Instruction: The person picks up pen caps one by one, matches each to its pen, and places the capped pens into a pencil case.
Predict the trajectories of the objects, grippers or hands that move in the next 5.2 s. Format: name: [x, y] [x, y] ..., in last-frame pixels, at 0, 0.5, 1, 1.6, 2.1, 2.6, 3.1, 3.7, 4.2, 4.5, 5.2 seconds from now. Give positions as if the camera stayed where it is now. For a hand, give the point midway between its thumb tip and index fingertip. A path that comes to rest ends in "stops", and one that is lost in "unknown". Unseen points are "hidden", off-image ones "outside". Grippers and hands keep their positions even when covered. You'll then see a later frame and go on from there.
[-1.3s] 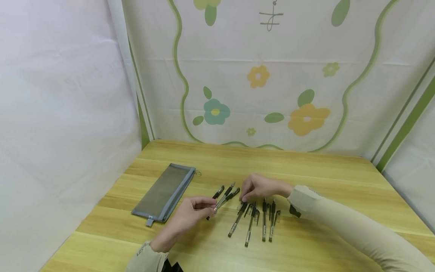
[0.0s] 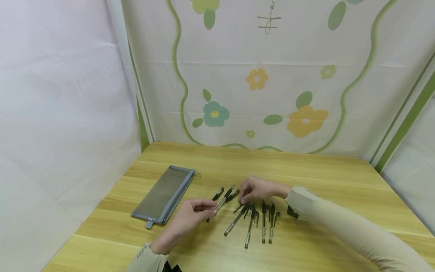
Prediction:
clear pen with black grip: [223, 200] [224, 199] [224, 195] [240, 202] [250, 207] [254, 206] [254, 199] [255, 200] [254, 200] stops
pen cap with black clip: [239, 208] [241, 193] [263, 184] [279, 196] [279, 199] [275, 201] [275, 200] [276, 200] [275, 201] [275, 201] [272, 205]
left hand: [215, 211] [216, 212] [216, 206] [228, 211] [235, 213] [239, 213] [235, 194] [234, 201] stops
right hand: [241, 205] [246, 193] [269, 186] [288, 196] [286, 196] [283, 199] [282, 201] [283, 201] [283, 203] [283, 203] [279, 207]

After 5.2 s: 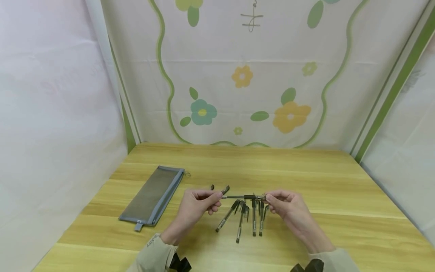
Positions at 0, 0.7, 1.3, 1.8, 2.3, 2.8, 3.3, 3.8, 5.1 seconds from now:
clear pen with black grip: [241, 197] [241, 199] [242, 198] [241, 198] [242, 199] [245, 190] [230, 195] [225, 202] [228, 201]
pen cap with black clip: [260, 198] [260, 200] [261, 197] [261, 197] [261, 197] [264, 185] [242, 186] [235, 191] [237, 191]
left hand: [222, 197] [221, 199] [223, 200] [223, 199] [223, 198] [228, 199] [219, 210] [215, 221] [227, 216]
right hand: [267, 200] [266, 201] [268, 199] [268, 199] [268, 198] [269, 184] [246, 183] [238, 188] [269, 190]

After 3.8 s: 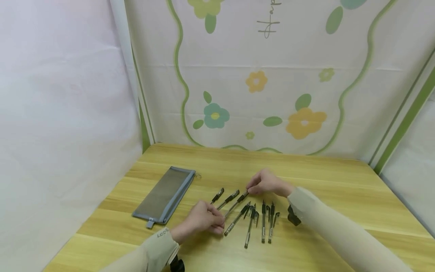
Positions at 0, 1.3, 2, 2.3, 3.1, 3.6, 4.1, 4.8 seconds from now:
clear pen with black grip: [236, 220] [236, 220] [237, 219] [237, 218] [236, 213] [232, 205] [227, 200] [226, 198]
left hand: [224, 224] [236, 220] [238, 221] [234, 222] [233, 221] [225, 214] [219, 209] [218, 209]
right hand: [248, 192] [280, 197] [276, 202] [274, 202] [270, 205] [271, 202] [252, 204] [248, 208]

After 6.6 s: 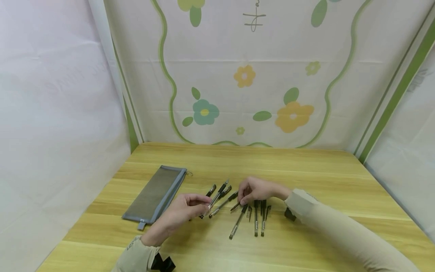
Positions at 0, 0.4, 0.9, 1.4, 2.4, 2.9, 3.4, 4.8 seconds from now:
clear pen with black grip: [217, 196] [217, 198] [221, 196] [234, 197] [238, 206] [242, 202] [240, 201] [241, 205]
pen cap with black clip: [236, 206] [239, 192] [253, 180] [268, 183] [261, 193] [258, 198] [256, 197] [258, 203]
left hand: [210, 207] [209, 207] [212, 201] [223, 204] [225, 212] [224, 207] [222, 205] [225, 210]
right hand: [240, 206] [246, 195] [258, 183] [273, 186] [266, 196] [262, 200] [262, 200] [264, 205]

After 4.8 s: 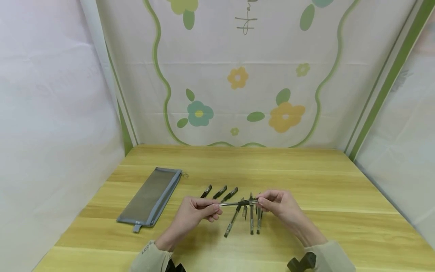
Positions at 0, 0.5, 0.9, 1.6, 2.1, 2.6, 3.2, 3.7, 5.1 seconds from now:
clear pen with black grip: [237, 203] [235, 204] [235, 204] [236, 204] [240, 194] [230, 199] [229, 202] [232, 205] [232, 205]
pen cap with black clip: [253, 201] [252, 202] [252, 201] [252, 200] [252, 185] [241, 189] [239, 191] stops
left hand: [220, 208] [219, 209] [220, 210] [221, 209] [228, 210] [219, 218] [220, 225] [228, 215] [229, 225]
right hand: [259, 203] [258, 204] [258, 203] [259, 202] [257, 185] [246, 188] [243, 190] [244, 182] [260, 200]

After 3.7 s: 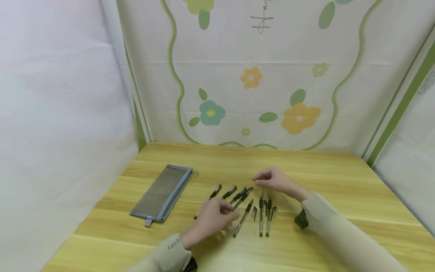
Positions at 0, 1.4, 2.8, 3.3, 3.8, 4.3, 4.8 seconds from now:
clear pen with black grip: [243, 219] [244, 216] [234, 201] [232, 202] [230, 199] stops
pen cap with black clip: [255, 213] [255, 213] [255, 213] [255, 214] [254, 212] [253, 208] [255, 197]
left hand: [238, 216] [238, 226] [224, 212] [222, 211] [221, 208] stops
right hand: [255, 183] [271, 203] [259, 208] [253, 214] [254, 213] [254, 209] [257, 200]

